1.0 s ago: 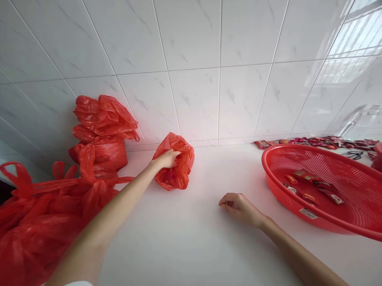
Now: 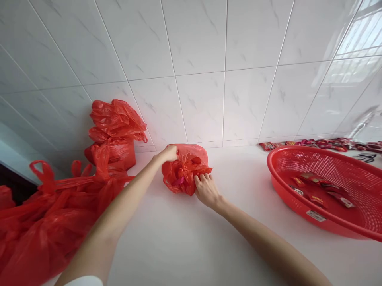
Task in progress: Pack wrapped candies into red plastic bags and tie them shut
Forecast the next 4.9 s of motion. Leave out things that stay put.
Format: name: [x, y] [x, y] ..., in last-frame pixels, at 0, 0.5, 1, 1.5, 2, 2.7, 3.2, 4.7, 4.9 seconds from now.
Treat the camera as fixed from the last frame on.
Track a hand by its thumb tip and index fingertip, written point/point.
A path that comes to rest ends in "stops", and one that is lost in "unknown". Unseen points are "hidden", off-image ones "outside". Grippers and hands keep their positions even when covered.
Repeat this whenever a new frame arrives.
red plastic bag stuffed with spare bags: [186, 167] [193, 156] [197, 150] [189, 150] stops
red plastic bag with handles: [181, 165] [164, 129] [167, 138] [230, 180] [237, 188] [217, 184] [221, 177] [214, 183] [218, 182]
left hand: [185, 155]/[180, 155] [159, 109]/[162, 108] [148, 102]/[148, 102] [199, 146]/[198, 145] [216, 176]/[221, 157] [204, 169]/[213, 160] [194, 177]/[203, 160] [206, 206]/[217, 182] [199, 203]/[211, 182]
right hand: [197, 187]/[195, 183] [189, 172]/[192, 172] [186, 165]/[181, 160] [226, 172]/[227, 170] [232, 182]/[241, 182] [232, 188]/[223, 191] [241, 185]/[245, 163] [218, 195]/[219, 193] [247, 174]/[248, 172]

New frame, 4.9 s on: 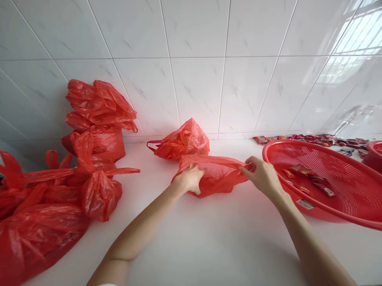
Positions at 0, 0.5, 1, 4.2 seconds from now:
red plastic bag with handles: [214, 175] [216, 179] [219, 179] [224, 173]
handful of wrapped candies: [306, 180] [306, 180] [306, 180] [283, 171]
left hand: [194, 196]/[207, 174] [196, 198]/[205, 181] [211, 184]/[208, 189] [261, 275]/[261, 273]
right hand: [243, 167]/[244, 165] [232, 188]/[231, 189] [234, 184]/[229, 179] [290, 183]/[279, 182]

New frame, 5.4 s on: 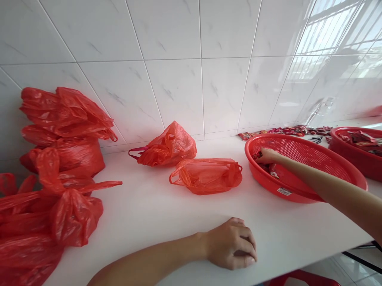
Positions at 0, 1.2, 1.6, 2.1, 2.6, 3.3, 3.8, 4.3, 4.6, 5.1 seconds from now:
red plastic bag with handles: [208, 176] [208, 176] [208, 176] [208, 176] [208, 176] [204, 185] stops
handful of wrapped candies: [261, 160] [273, 146] [268, 165] [267, 164] [251, 167] [209, 174] [203, 185] [207, 181] stops
red and gold snack packet: hidden hidden hidden hidden hidden hidden [200, 192] [197, 178] [198, 173] [208, 165]
left hand: [254, 265]/[254, 263] [214, 198]/[218, 199] [209, 195]/[213, 196] [206, 195]/[209, 194] [205, 198]/[209, 196] [198, 206]/[195, 210] [191, 190]/[203, 179] [192, 174]/[183, 180] [195, 167]/[191, 177] [201, 165]/[204, 173]
right hand: [254, 162]/[258, 157] [262, 146]/[262, 142] [266, 166]/[262, 165] [263, 164]/[263, 164] unknown

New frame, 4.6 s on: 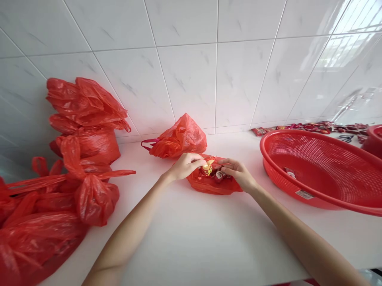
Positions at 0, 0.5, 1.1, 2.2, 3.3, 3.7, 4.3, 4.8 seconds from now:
red and gold snack packet: [208, 168] [220, 160] [219, 157] [222, 156] [226, 160] [226, 161] [219, 160] [215, 167]
left hand: [206, 161]/[202, 171] [213, 160]/[215, 168] [215, 156]/[213, 160] [223, 164]/[222, 161] [222, 163]/[224, 161] [222, 164]/[225, 163] [215, 155]/[217, 157] [219, 159]/[219, 164]
right hand: [220, 167]/[218, 164] [225, 160]/[227, 159] [229, 158]/[225, 161] [232, 155]/[232, 160] [233, 159]/[228, 157] [233, 160]/[227, 157] [225, 167]/[222, 164] [223, 172]/[221, 171]

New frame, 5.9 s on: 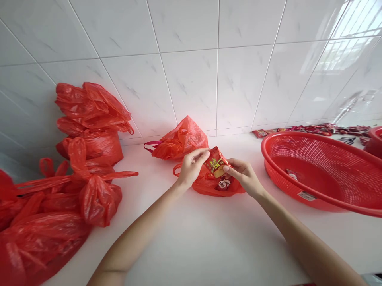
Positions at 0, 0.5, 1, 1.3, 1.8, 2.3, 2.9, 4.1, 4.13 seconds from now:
red plastic bag with handles: [215, 183] [212, 176] [211, 174] [209, 164] [209, 162] [211, 179] [218, 181] [200, 168] [201, 167]
handful of wrapped candies: [224, 184] [224, 184] [225, 176] [218, 170] hidden hidden hidden hidden hidden
red and gold snack packet: [216, 163] [205, 180] [211, 174] hidden hidden hidden hidden hidden hidden
left hand: [211, 151]/[211, 154] [196, 173]/[196, 169] [182, 159]/[188, 153] [170, 136]/[173, 133] [150, 125]/[153, 121] [174, 134]/[174, 126] [207, 130]/[206, 127] [174, 131]/[174, 121] [176, 135]/[176, 123]
right hand: [223, 167]/[217, 164] [223, 177]/[216, 166] [236, 183]/[226, 167] [246, 158]/[234, 152] [259, 120]/[256, 114] [242, 120]/[243, 118] [208, 168]/[204, 135] [226, 120]/[221, 133] [224, 122]/[221, 134]

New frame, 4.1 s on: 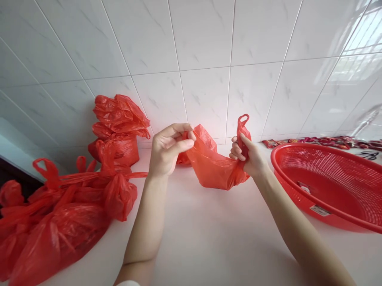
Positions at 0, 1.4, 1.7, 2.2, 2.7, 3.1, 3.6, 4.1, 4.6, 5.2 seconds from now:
red plastic bag with handles: [218, 168] [225, 180] [225, 180] [225, 184] [225, 185] [224, 185] [223, 183] [224, 183] [223, 182] [223, 179]
left hand: [194, 142]/[195, 132] [216, 147]/[214, 142] [216, 147]/[212, 140] [211, 135]/[205, 131] [227, 150]/[218, 134] [223, 149]/[216, 136] [223, 142]/[220, 148] [229, 147]/[227, 153] [221, 140]/[222, 139] [215, 150]/[212, 140]
right hand: [235, 132]/[232, 143] [225, 144]/[225, 158] [225, 143]/[225, 158] [220, 153]/[218, 160] [224, 146]/[229, 161] [225, 143]/[237, 158] [235, 141]/[232, 147] [245, 145]/[232, 138] [221, 150]/[220, 146] [234, 138]/[233, 144]

